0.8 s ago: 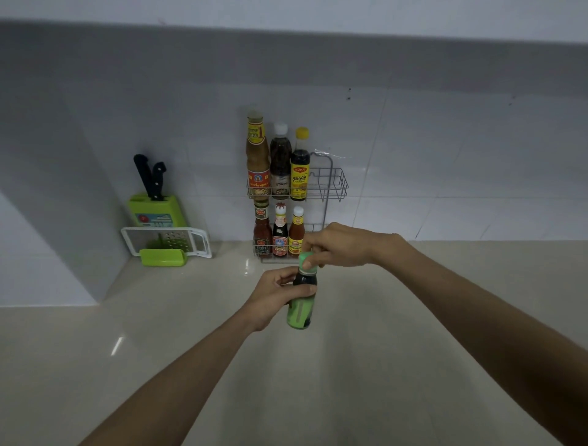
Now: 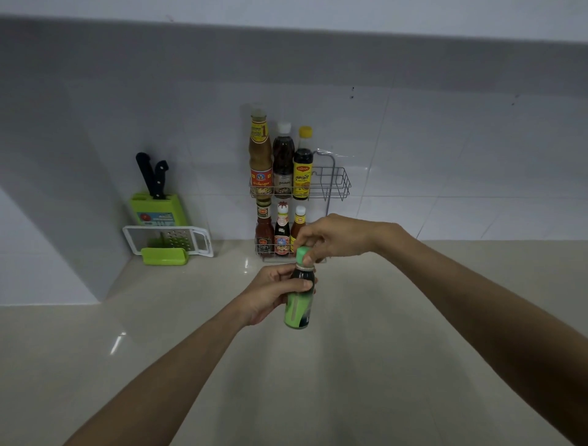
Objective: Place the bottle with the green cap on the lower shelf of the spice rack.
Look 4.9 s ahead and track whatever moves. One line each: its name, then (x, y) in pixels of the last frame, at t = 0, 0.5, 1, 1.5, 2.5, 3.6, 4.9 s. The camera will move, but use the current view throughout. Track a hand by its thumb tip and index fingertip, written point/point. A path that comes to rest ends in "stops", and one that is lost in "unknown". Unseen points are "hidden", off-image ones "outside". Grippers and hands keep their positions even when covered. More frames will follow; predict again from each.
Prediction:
small green-capped sauce bottle: (300, 291) (295, 284) (299, 282) (296, 283) (301, 288) (306, 256) (314, 232)
left hand: (310, 288)/(317, 273) (311, 278)/(312, 273) (317, 279)/(316, 270) (314, 281)/(312, 275) (317, 284)/(317, 278) (321, 285)/(310, 267) (309, 254)/(295, 233)
right hand: (301, 260)/(299, 251) (292, 255)/(302, 249) (291, 255)/(309, 242) (290, 251)/(304, 246) (285, 254)/(315, 254) (300, 233)/(310, 232) (311, 235)/(316, 227)

